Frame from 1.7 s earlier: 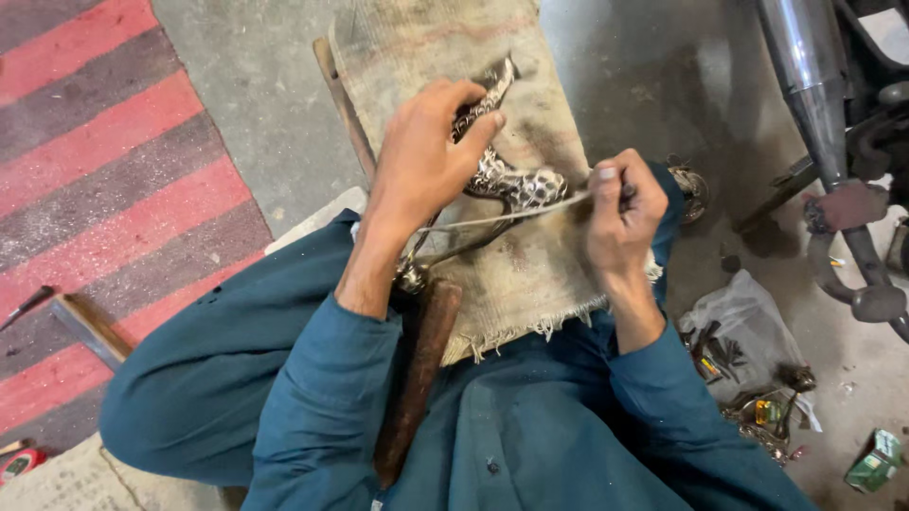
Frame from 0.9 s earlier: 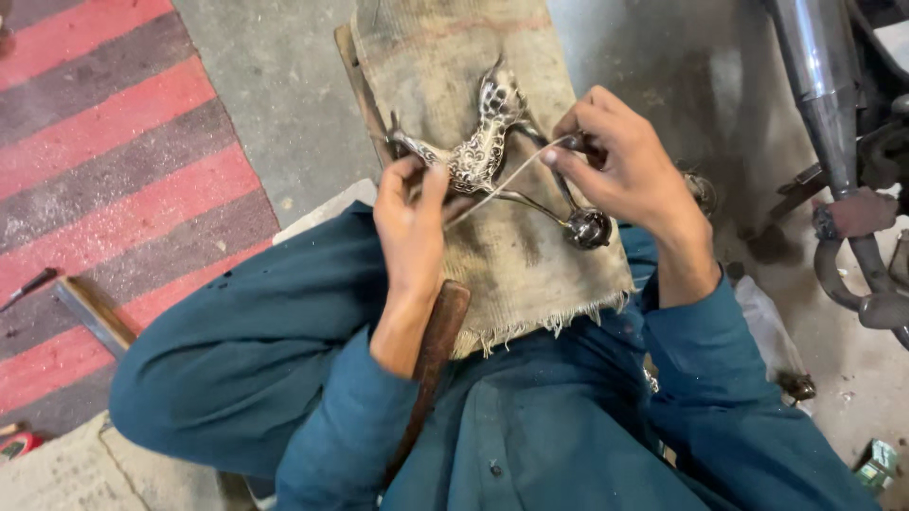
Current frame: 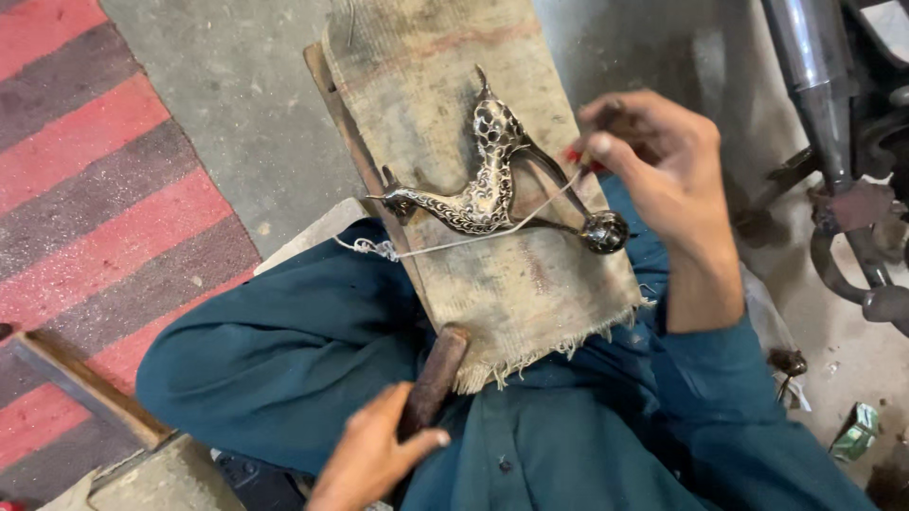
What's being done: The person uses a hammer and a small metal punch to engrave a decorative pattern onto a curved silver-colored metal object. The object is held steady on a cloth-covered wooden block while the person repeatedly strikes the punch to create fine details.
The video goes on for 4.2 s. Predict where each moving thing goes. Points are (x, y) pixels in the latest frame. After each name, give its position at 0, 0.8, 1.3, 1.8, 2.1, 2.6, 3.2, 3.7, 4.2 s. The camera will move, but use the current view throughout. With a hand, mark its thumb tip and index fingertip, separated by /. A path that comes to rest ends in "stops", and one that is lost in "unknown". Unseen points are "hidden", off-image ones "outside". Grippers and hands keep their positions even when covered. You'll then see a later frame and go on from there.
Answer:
dark wooden mallet stick: (418, 412) (294, 226) (314, 106) (319, 81) (318, 57) (321, 57) (314, 36) (320, 58) (328, 115)
small metal punch: (596, 131) (488, 97) stops
left hand: (444, 428)/(412, 380) (339, 254)/(299, 197) (326, 170)/(332, 65) (333, 137)/(363, 32) (339, 121)/(355, 8) (328, 122)/(360, 24) (346, 98)/outside (331, 111)/(354, 10) (342, 175)/(324, 78)
right hand: (589, 139)/(587, 113) (483, 119)/(477, 75) (481, 118)/(478, 77) (482, 119)/(481, 78) (483, 121)/(482, 80) (482, 122)/(478, 85) (485, 121)/(477, 86) (490, 119)/(481, 85) (481, 117)/(482, 83)

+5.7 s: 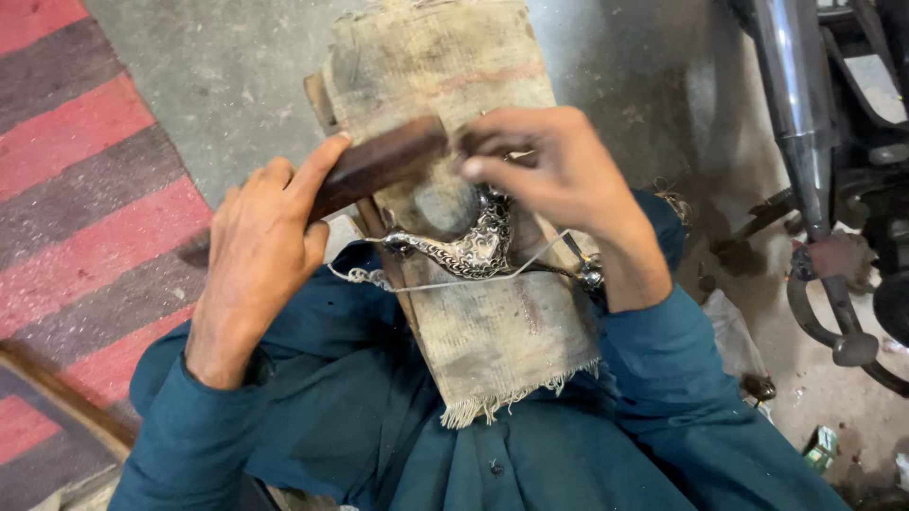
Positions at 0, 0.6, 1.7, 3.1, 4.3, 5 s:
dark wooden mallet stick: (324, 190) (297, 310) (363, 174) (349, 158) (341, 162) (339, 175)
small metal punch: (476, 153) (499, 164) (491, 162) (490, 159) (492, 145) (481, 150)
left hand: (316, 224)/(333, 137) (393, 315)/(341, 273) (363, 222)/(367, 103) (330, 182)/(363, 104) (332, 205)/(339, 101) (347, 226)/(319, 94)
right hand: (469, 169)/(460, 133) (497, 178)/(483, 147) (491, 174)/(485, 142) (493, 168)/(481, 138) (491, 159)/(478, 129) (482, 164)/(474, 132)

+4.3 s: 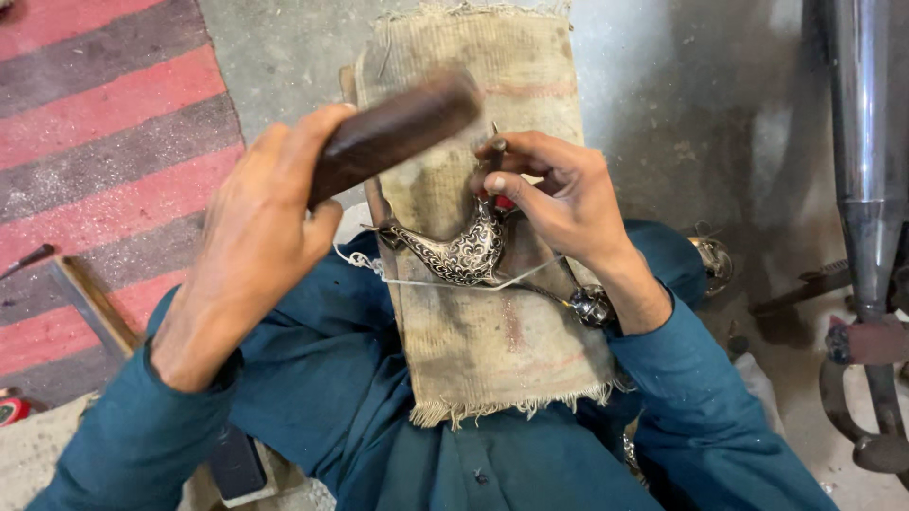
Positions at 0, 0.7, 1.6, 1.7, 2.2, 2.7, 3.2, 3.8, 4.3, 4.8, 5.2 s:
dark wooden mallet stick: (338, 163) (335, 175) (321, 221) (302, 255) (338, 287) (358, 238) (367, 230) (366, 225) (359, 233) (352, 226) (354, 238)
small metal punch: (494, 168) (480, 171) (490, 161) (514, 164) (504, 190) (503, 193) (501, 192) (502, 197) (500, 200) (497, 197) (479, 195)
left hand: (327, 201)/(340, 108) (337, 223)/(324, 99) (317, 255)/(309, 159) (341, 277)/(284, 203) (376, 311)/(333, 260) (343, 272)/(344, 190) (356, 261)/(367, 178) (349, 252)/(363, 177) (340, 245)/(367, 180) (345, 242)/(356, 165) (361, 267)/(343, 195)
right hand: (491, 181)/(483, 150) (478, 185)/(475, 153) (496, 180)/(485, 150) (510, 175)/(500, 154) (499, 201)/(494, 177) (499, 205)/(495, 176) (497, 206)/(492, 172) (499, 209)/(492, 182) (498, 214)/(491, 188) (495, 210)/(492, 188) (485, 205)/(474, 171)

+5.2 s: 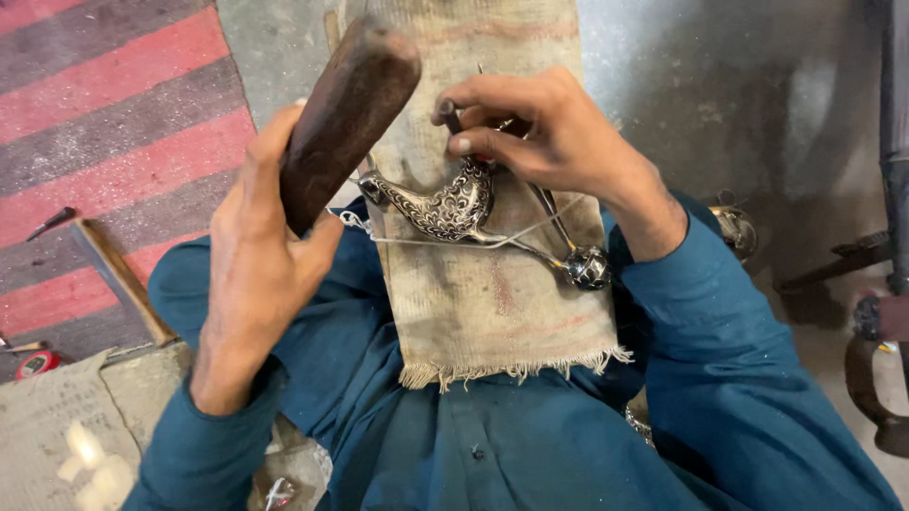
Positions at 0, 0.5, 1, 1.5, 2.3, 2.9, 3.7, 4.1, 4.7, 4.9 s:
dark wooden mallet stick: (315, 170) (290, 178) (313, 175) (265, 237) (278, 227) (324, 109) (271, 103) (334, 135) (308, 112) (310, 113)
small metal punch: (454, 129) (451, 133) (458, 138) (583, 76) (501, 132) (500, 133) (509, 121) (501, 134) (497, 143) (495, 142)
left hand: (329, 206)/(295, 116) (324, 210)/(264, 122) (301, 197)/(292, 110) (297, 239)/(259, 188) (310, 249)/(271, 177) (326, 155)/outside (283, 128)/(330, 31) (321, 185)/(335, 62) (284, 126)/(336, 52) (285, 126)/(339, 45)
right hand: (462, 141)/(447, 101) (457, 145)/(440, 118) (462, 153)/(442, 109) (571, 81)/(585, 38) (501, 141)/(496, 117) (498, 144)/(492, 116) (503, 135)/(503, 101) (498, 139)/(497, 106) (497, 142)/(492, 121) (493, 140)/(491, 118)

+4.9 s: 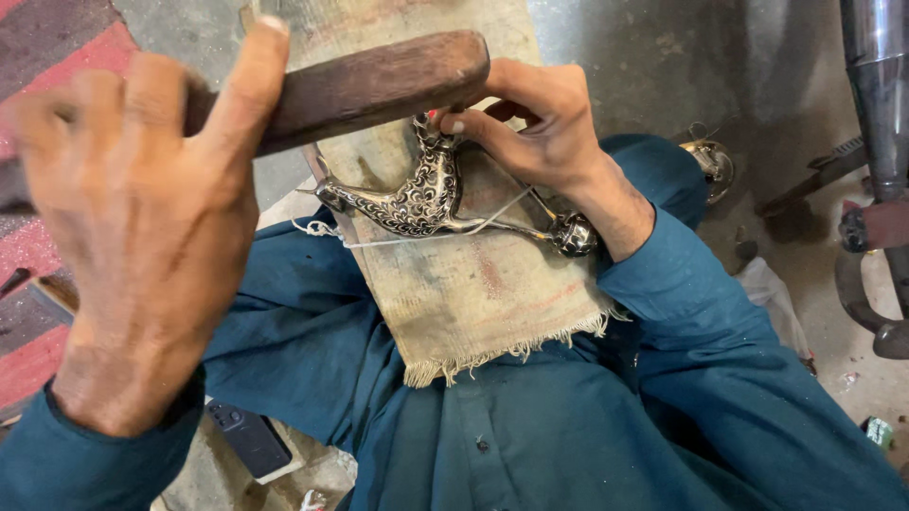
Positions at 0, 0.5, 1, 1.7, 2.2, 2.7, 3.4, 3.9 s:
dark wooden mallet stick: (241, 121) (249, 104) (266, 97) (228, 112) (175, 309) (196, 318) (211, 234) (184, 111)
small metal punch: (454, 115) (455, 109) (455, 107) (456, 104) (551, 61) (443, 68) (397, 59) (396, 60)
left hand: (218, 140)/(254, 37) (255, 139)/(241, 22) (229, 120)/(249, 48) (229, 119)/(247, 27) (209, 319)/(154, 277) (218, 317)/(171, 282) (249, 257)/(188, 205) (200, 155)/(142, 27)
right hand: (452, 113)/(445, 89) (454, 113)/(443, 88) (452, 116)/(439, 81) (457, 112)/(447, 84) (544, 56)/(564, 15) (433, 73)/(431, 35) (397, 66)/(388, 30) (397, 67)/(388, 15)

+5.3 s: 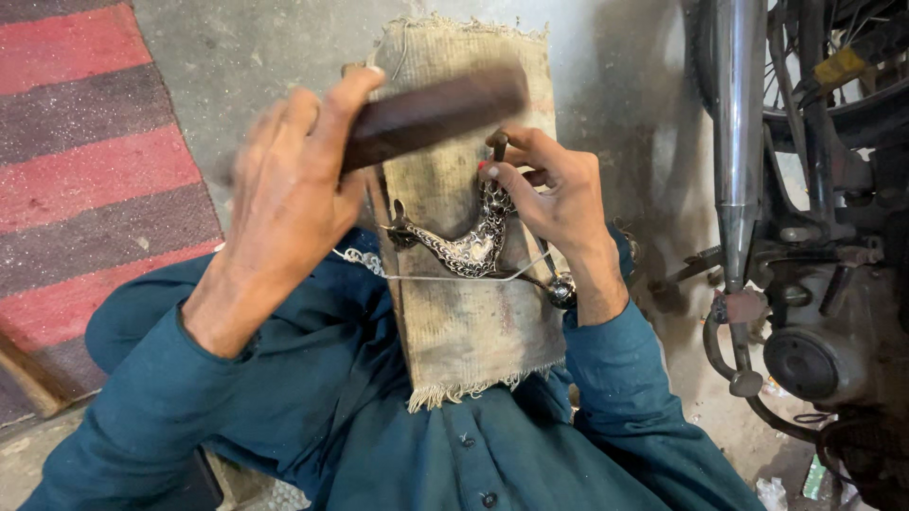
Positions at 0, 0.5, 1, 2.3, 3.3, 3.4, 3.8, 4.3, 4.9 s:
dark wooden mallet stick: (362, 138) (352, 135) (354, 125) (369, 131) (360, 80) (401, 86) (396, 81) (365, 74) (370, 65)
small metal punch: (497, 158) (499, 158) (506, 150) (522, 145) (517, 149) (518, 149) (516, 149) stops
left hand: (335, 151)/(376, 83) (352, 147)/(379, 65) (339, 137)/(385, 64) (358, 173)/(372, 78) (373, 97)/(436, 38) (373, 110)/(431, 39) (373, 107)/(420, 34) (367, 91)/(423, 36) (358, 75)/(429, 28)
right hand: (496, 163)/(497, 131) (495, 164)/(497, 135) (496, 157)/(500, 125) (519, 146)/(525, 126) (510, 154)/(518, 127) (507, 154)/(519, 131) (506, 153)/(515, 128) (508, 153)/(511, 131) (505, 151)/(508, 140)

